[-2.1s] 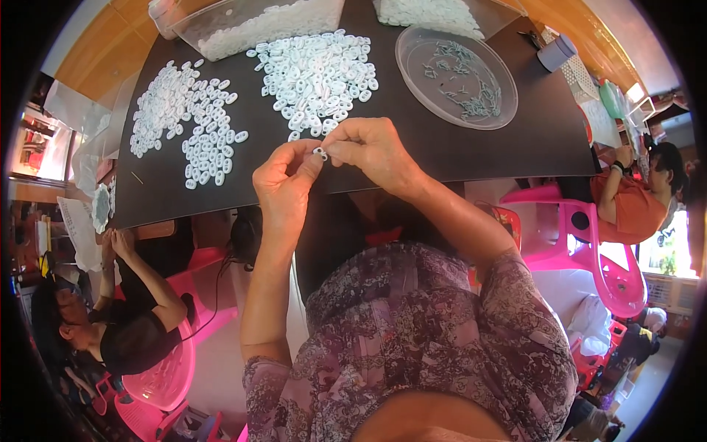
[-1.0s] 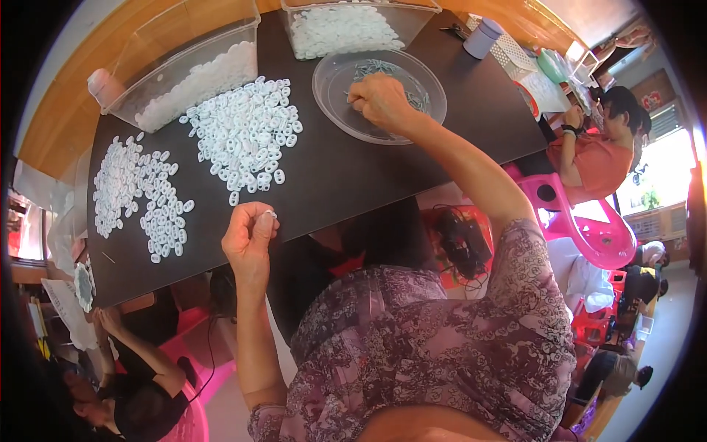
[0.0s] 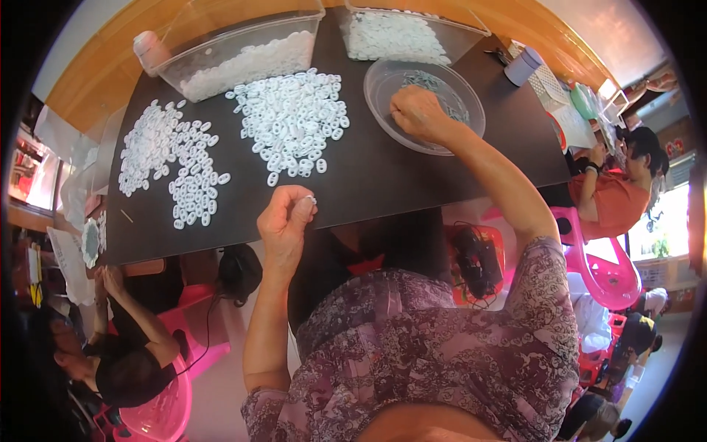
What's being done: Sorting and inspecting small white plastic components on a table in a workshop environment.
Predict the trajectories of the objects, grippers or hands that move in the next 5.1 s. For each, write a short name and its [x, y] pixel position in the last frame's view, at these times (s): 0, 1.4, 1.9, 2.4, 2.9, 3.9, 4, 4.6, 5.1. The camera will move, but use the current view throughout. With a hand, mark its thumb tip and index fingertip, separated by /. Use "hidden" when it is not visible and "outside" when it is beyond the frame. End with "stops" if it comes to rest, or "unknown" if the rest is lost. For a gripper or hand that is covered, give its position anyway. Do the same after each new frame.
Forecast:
white oval plastic piece: [320, 166] [320, 166] [320, 166] [320, 166] [319, 164] [318, 194] [317, 195] [309, 202] [311, 204]
left hand: [310, 198]/[310, 198] [317, 209]/[319, 207] [314, 214]/[315, 212] [303, 208]/[305, 203] [300, 207]/[301, 202] [304, 206]/[303, 195] [303, 207]/[302, 196] [306, 210]/[305, 199] [310, 210]/[306, 194]
right hand: [396, 112]/[400, 110] [326, 207]/[327, 199] [320, 212]/[319, 203] [337, 180]/[334, 174] [324, 165]/[331, 161] [326, 192]/[317, 187] [324, 193]/[315, 186] [319, 202]/[308, 193] [320, 200]/[314, 199]

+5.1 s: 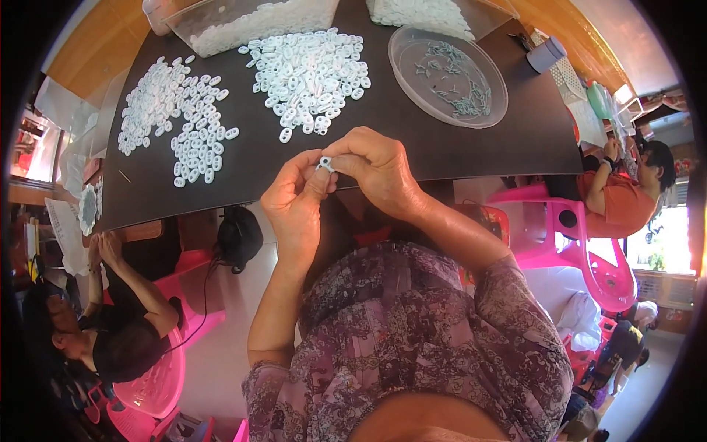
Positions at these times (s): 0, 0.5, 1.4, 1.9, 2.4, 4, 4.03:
white oval plastic piece: [321, 165] [325, 157] [331, 167] [336, 168] [336, 177] outside outside
white oval plastic piece: [327, 162] [334, 159] [342, 171] [346, 170] [344, 178] outside outside
left hand: [325, 168]/[322, 152] [325, 160]/[325, 147] [331, 173]/[324, 153] [327, 172]/[329, 158] [325, 179]/[328, 165] [313, 151]/[315, 145] [316, 150]/[316, 144]
right hand: [337, 159]/[330, 157] [340, 169]/[334, 157] [342, 182]/[337, 159] [344, 181]/[343, 158] [337, 185]/[344, 165] outside outside

